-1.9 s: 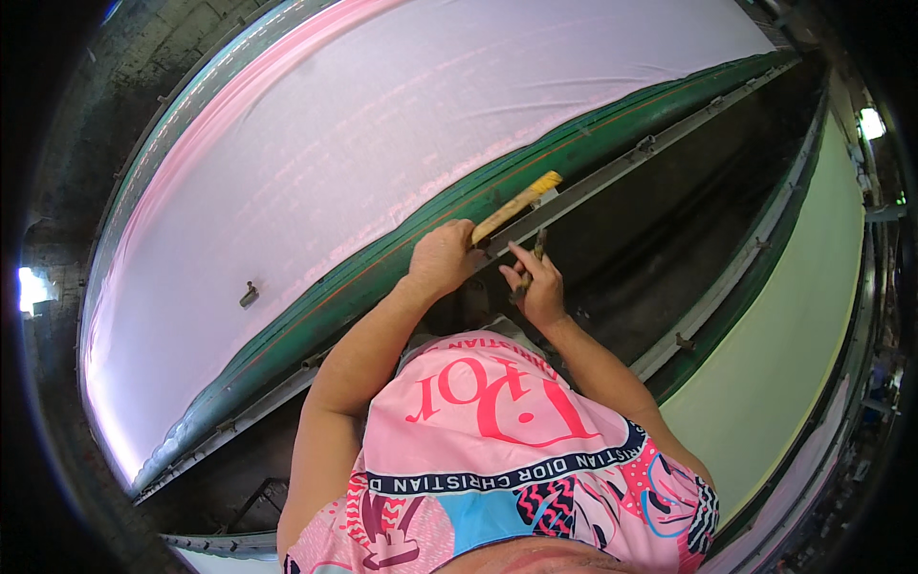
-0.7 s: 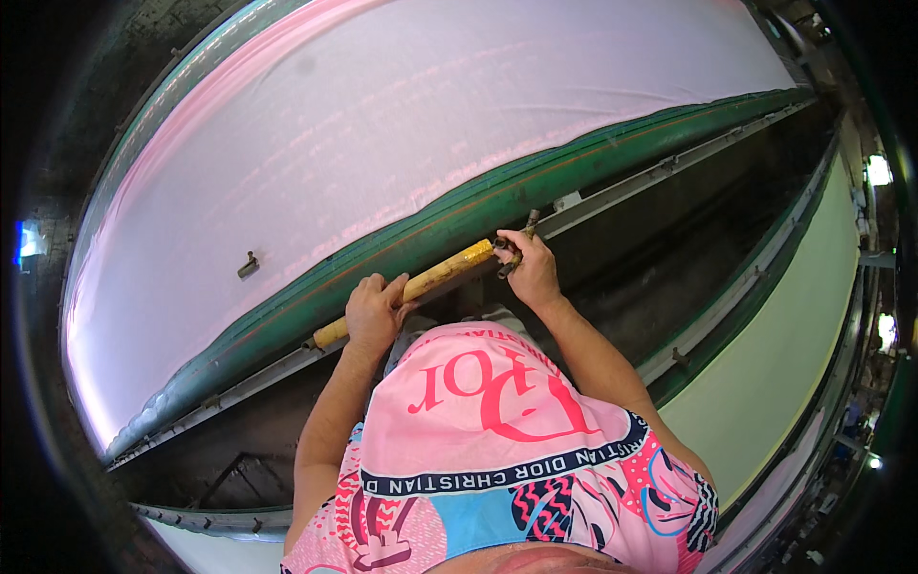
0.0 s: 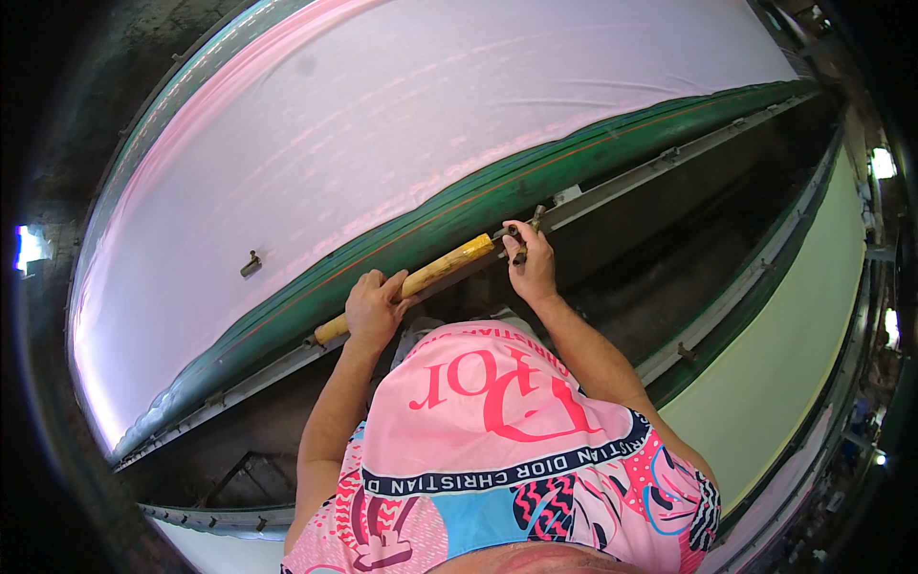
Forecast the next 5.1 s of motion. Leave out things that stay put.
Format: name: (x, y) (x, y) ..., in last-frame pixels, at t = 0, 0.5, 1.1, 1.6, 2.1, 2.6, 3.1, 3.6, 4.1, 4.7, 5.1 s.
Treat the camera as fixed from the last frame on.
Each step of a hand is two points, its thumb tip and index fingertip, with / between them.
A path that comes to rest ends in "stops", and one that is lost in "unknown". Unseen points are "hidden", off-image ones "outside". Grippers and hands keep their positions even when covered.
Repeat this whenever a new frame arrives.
metal T-handle wrench: (528, 237) (529, 242) (520, 243) (511, 243) (530, 242) (517, 278) (520, 283) (521, 276) (513, 274) (517, 290) (510, 294)
left hand: (414, 302)/(403, 273) (418, 303)/(405, 274) (420, 301)/(407, 275) (420, 298)/(407, 271) (485, 245)/(504, 204) (492, 235)/(504, 222) (490, 238)/(499, 228) (488, 236)/(497, 226) (488, 235)/(501, 222) (491, 245)/(501, 233) (485, 250)/(496, 232)
right hand: (502, 240)/(505, 223) (509, 242)/(510, 226) (503, 245)/(506, 227) (494, 245)/(499, 224) (516, 245)/(538, 213) (516, 268)/(518, 250) (511, 265)/(516, 258) (504, 265)/(504, 272) (508, 265)/(520, 267) (505, 273)/(517, 277) (499, 277)/(506, 280)

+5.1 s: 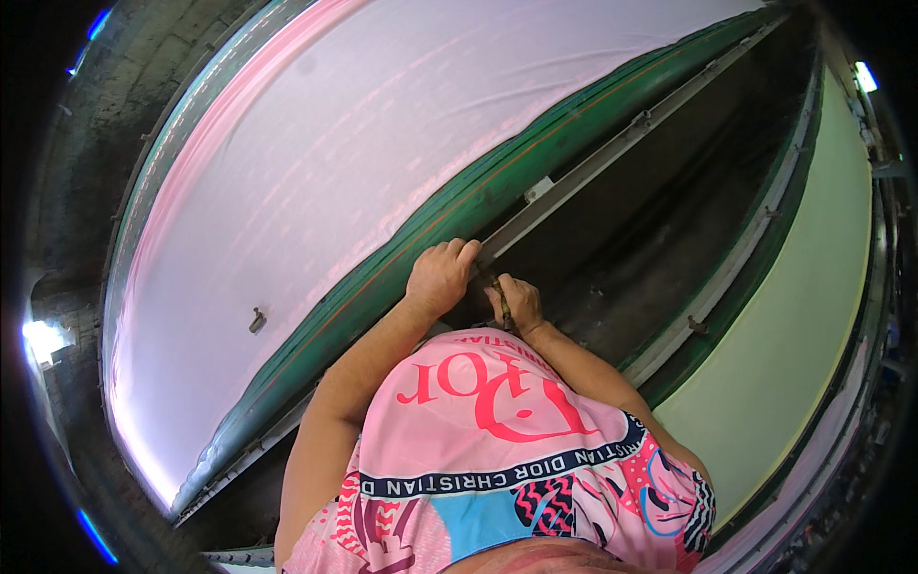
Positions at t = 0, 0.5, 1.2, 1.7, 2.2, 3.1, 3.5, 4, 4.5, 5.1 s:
yellow wooden measuring stick: hidden (398, 301) (235, 373) (249, 310) (469, 202) (537, 193) (524, 209) (525, 206) (524, 209) (524, 201)
metal T-handle wrench: (502, 301) (533, 273) (523, 284) (519, 263) (561, 184) (675, 137) (662, 145) (630, 142) (621, 145) (612, 153)
small metal rail stop: (258, 321) (258, 321) (258, 321) (261, 303) (527, 158) (644, 128) (639, 133) (614, 141) (607, 142) (602, 143)
left hand: (466, 264)/(472, 246) (452, 284)/(443, 270) (251, 324)/(244, 318) (269, 309)/(256, 304) (530, 208)/(523, 184) (598, 162)/(586, 138) (575, 188)/(558, 169) (574, 187)/(559, 168) (575, 188)/(557, 173) (580, 173)/(574, 131)
right hand: (487, 287)/(496, 287) (522, 265)/(526, 240) (509, 281)/(500, 267) (504, 258)/(495, 246) (543, 205)/(533, 172) (650, 138)/(641, 117) (636, 152)/(630, 132) (607, 150)/(618, 135) (603, 151)/(610, 137) (605, 155)/(601, 139)

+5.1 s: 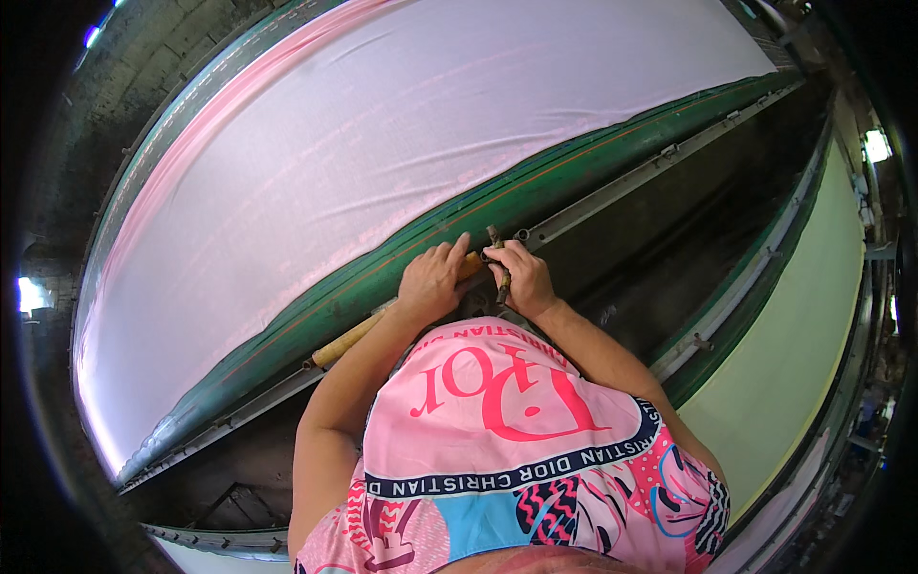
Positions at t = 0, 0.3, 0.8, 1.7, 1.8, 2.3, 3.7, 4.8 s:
metal T-handle wrench: (501, 265) (516, 282) (511, 304) (522, 300) (523, 298) (507, 304) (522, 294) (497, 303)
left hand: (466, 279)/(465, 236) (474, 268)/(490, 237) (486, 257)/(493, 246) (479, 264)/(484, 255) (478, 263)/(483, 255) (474, 262)/(487, 240) (474, 267)/(481, 249) (460, 288)/(452, 274)
right hand: (493, 266)/(489, 250) (507, 276)/(509, 258) (512, 293)/(511, 280) (503, 287)/(501, 301) (502, 284)/(501, 299) (495, 292)/(505, 293) (500, 285)/(497, 301) (478, 297)/(485, 296)

